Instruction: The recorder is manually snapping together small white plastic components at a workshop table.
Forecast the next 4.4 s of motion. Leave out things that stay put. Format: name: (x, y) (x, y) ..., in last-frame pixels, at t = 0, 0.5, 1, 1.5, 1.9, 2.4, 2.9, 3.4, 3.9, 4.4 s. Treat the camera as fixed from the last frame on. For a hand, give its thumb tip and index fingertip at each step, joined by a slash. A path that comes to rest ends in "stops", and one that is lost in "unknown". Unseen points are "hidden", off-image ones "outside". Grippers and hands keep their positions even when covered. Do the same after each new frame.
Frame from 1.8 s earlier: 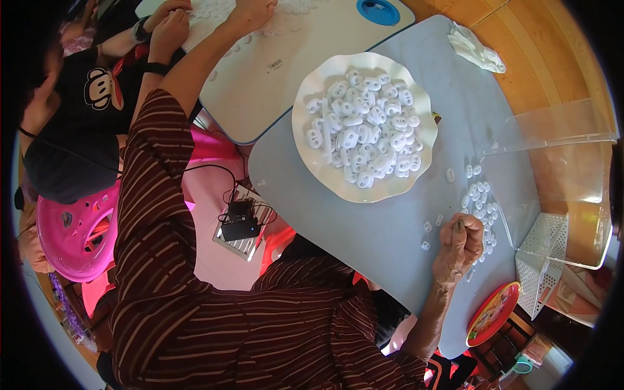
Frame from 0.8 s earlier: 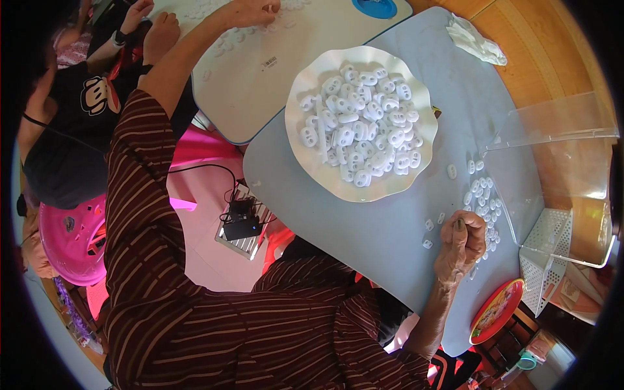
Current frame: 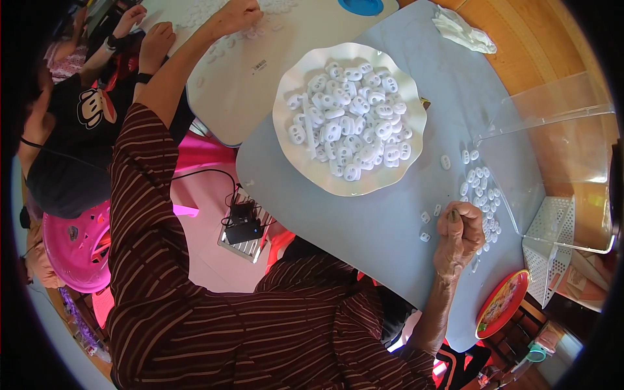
left hand: (255, 17)/(251, 19) (256, 20)/(252, 19) (259, 16)/(263, 12) (269, 16)/(269, 13) outside (421, 241)/(428, 235) (420, 169)/(427, 162) (250, 6)/outside (231, 1)/outside outside
right hand: (455, 211)/(455, 210) (454, 212)/(454, 209) (452, 211)/(453, 208) (451, 213)/(454, 209) (457, 207)/(457, 204) (468, 208)/(469, 203) (469, 212)/(470, 207) (469, 215)/(467, 209) stops

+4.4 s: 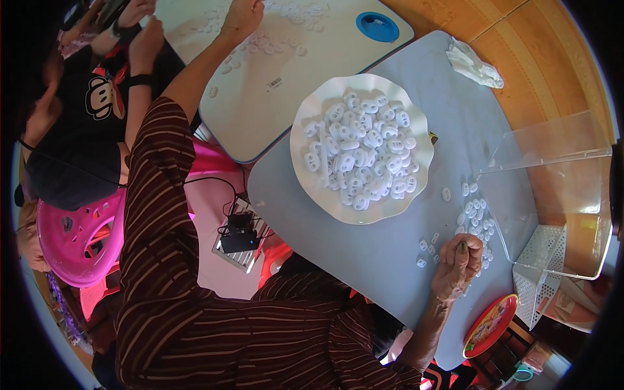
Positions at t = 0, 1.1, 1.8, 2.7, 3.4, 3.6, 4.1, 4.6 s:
left hand: (259, 1)/outside (253, 12)/(254, 10) (259, 5)/(259, 5) (263, 3)/(260, 5) outside (309, 25)/(315, 25) (448, 301)/(449, 296) (455, 302)/(460, 297)
right hand: (464, 245)/(463, 242) (464, 244)/(463, 240) (464, 244)/(461, 241) (464, 245)/(462, 242) (452, 237)/(453, 234) (458, 235)/(461, 228) (467, 302)/(470, 296) (461, 303)/(470, 294)

